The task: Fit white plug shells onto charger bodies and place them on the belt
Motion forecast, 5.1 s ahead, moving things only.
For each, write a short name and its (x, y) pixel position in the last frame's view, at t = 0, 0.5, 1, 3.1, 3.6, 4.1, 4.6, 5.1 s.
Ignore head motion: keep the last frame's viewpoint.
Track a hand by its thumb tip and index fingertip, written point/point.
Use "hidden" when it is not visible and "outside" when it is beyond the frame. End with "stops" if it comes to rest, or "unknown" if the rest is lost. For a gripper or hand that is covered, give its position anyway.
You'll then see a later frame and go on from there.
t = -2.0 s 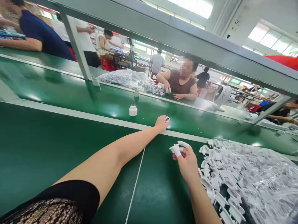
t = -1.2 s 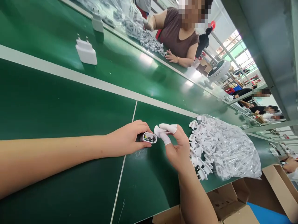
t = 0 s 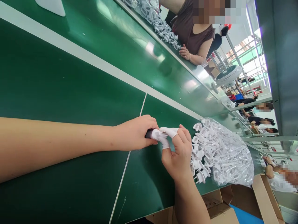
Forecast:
white charger body: (150, 134) (151, 134) (150, 133) (183, 135) (168, 78) (119, 33) stops
white two-pin plug shell: (156, 134) (157, 133) (154, 134) (188, 129) (170, 70) (117, 18) stops
left hand: (158, 142)/(156, 138) (158, 142)/(155, 138) (158, 141)/(155, 137) (167, 129)/(160, 122) (162, 82)/(153, 78) (162, 97)/(156, 87) (166, 142)/(167, 145) (165, 145)/(165, 151)
right hand: (167, 138)/(161, 132) (170, 139)/(165, 132) (169, 142)/(160, 135) (162, 129)/(169, 119) (167, 127)/(169, 118) (171, 131)/(174, 119) (167, 140)/(174, 122) (172, 140)/(173, 125)

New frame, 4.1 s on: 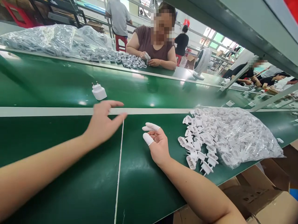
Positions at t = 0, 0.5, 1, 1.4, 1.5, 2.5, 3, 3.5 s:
left hand: (125, 113)/(120, 107) (137, 147)/(140, 150) (136, 150)/(139, 156) (137, 153)/(141, 158) (138, 154)/(141, 158) (138, 153)/(141, 156) (138, 153)/(143, 154) (138, 156)/(138, 160)
right hand: (144, 136)/(146, 125) (146, 145)/(143, 127) (146, 144)/(136, 131) (144, 149)/(132, 144) (144, 149)/(131, 143) (146, 149)/(133, 137) (146, 150)/(134, 138) (142, 152)/(133, 139)

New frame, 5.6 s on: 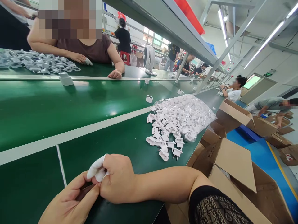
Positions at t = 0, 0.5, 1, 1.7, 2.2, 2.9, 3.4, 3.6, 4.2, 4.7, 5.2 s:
white charger body: (149, 99) (149, 99) (149, 99) (149, 99) (149, 99) (149, 99) (98, 111) (81, 148) (69, 203) (78, 195) (77, 197)
white two-pin plug shell: hidden hidden hidden hidden hidden hidden (132, 136) (121, 147) (94, 173) (85, 179) (69, 198)
right hand: (100, 176)/(90, 180) (101, 180)/(91, 181) (102, 168)/(97, 167) (82, 175)/(93, 154) (75, 191)/(93, 153) (150, 146)/(147, 137) (131, 140)/(128, 133) (119, 156)/(118, 144) (95, 175)/(94, 166) (89, 182)/(81, 177) (83, 189)/(62, 193)

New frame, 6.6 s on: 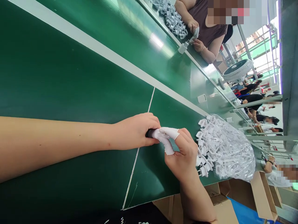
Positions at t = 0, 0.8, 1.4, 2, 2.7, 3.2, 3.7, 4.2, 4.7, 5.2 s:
white charger body: (152, 133) (150, 133) (151, 133) (152, 133) (153, 135) (171, 91) (147, 19) (150, 12) stops
white two-pin plug shell: (158, 133) (156, 133) (156, 133) (158, 133) (158, 136) hidden outside outside stops
white charger body: (202, 98) (202, 98) (202, 98) (202, 98) (202, 98) (202, 98) (202, 98) (176, 64) (166, 132) (157, 130)
white two-pin plug shell: hidden hidden hidden hidden hidden hidden (192, 140) (184, 126) (180, 129) (167, 131)
left hand: (158, 141)/(157, 139) (158, 141)/(157, 139) (157, 141)/(156, 139) (158, 140)/(157, 138) (160, 139)/(158, 139) (156, 94)/(152, 85) (150, 34)/(128, 27) (166, 69)/(161, 61) (168, 142)/(171, 125) (168, 138)/(166, 134)
right hand: (166, 136)/(160, 133) (166, 136)/(160, 133) (166, 137)/(161, 133) (167, 136)/(164, 133) (167, 136)/(160, 132) (188, 153)/(195, 139) (193, 145)/(191, 147) (185, 133)/(183, 122) (183, 133)/(184, 126) (174, 134)/(172, 128)

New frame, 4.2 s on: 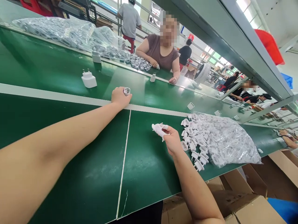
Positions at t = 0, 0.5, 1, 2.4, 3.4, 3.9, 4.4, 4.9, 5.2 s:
white charger body: (127, 91) (143, 138) (136, 139) (140, 137) (134, 141) (135, 141) (129, 147) (133, 144) (134, 142)
white two-pin plug shell: (157, 129) (149, 131) (135, 134) (143, 135) (130, 140) (132, 140) (126, 148) (132, 143) (131, 135)
left hand: (134, 94)/(129, 91) (146, 146)/(148, 133) (145, 142)/(145, 141) (146, 141)/(146, 138) (133, 130)/(142, 144) (133, 137)/(145, 143) (128, 134)/(141, 146) (129, 138)/(141, 149) (134, 135)/(140, 148)
right hand: (159, 134)/(157, 126) (154, 133)/(154, 128) (147, 137)/(143, 133) (143, 142)/(144, 129) (136, 149)/(142, 137) (139, 148)/(143, 136) (139, 152)/(141, 142) (136, 153)/(144, 139) (134, 148)/(140, 138)

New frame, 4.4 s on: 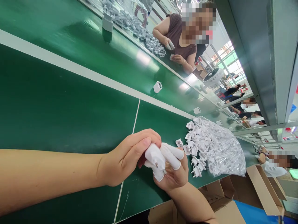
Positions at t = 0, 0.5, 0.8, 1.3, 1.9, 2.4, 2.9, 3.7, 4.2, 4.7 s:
white charger body: (152, 154) (156, 150) (156, 148) (153, 141) (150, 107) (96, 46) (88, 45) (88, 45) hidden hidden
white two-pin plug shell: (158, 161) (164, 154) (160, 142) (157, 130) (151, 98) (95, 37) (84, 32) hidden hidden hidden
white charger body: (158, 86) (158, 86) (158, 86) (158, 86) (158, 86) (158, 86) (156, 84) (153, 139) (150, 140) (157, 143)
white two-pin plug shell: hidden hidden hidden hidden hidden (173, 136) (174, 135) (157, 138) stops
left hand: (152, 137)/(160, 151) (152, 142)/(159, 155) (153, 136)/(155, 151) (150, 128)/(147, 141) (154, 108)/(149, 101) (111, 49)/(95, 51) (142, 81)/(135, 76) (159, 145)/(156, 142) (157, 144)/(156, 142) (161, 144)/(154, 144)
right hand: (155, 158)/(166, 150) (153, 159)/(167, 146) (152, 153)/(163, 143) (147, 150)/(162, 134) (170, 142)/(180, 129) (172, 138)/(170, 130) (170, 146)/(170, 129) (162, 140)/(157, 135) (162, 138)/(156, 137) (165, 140)/(158, 141)

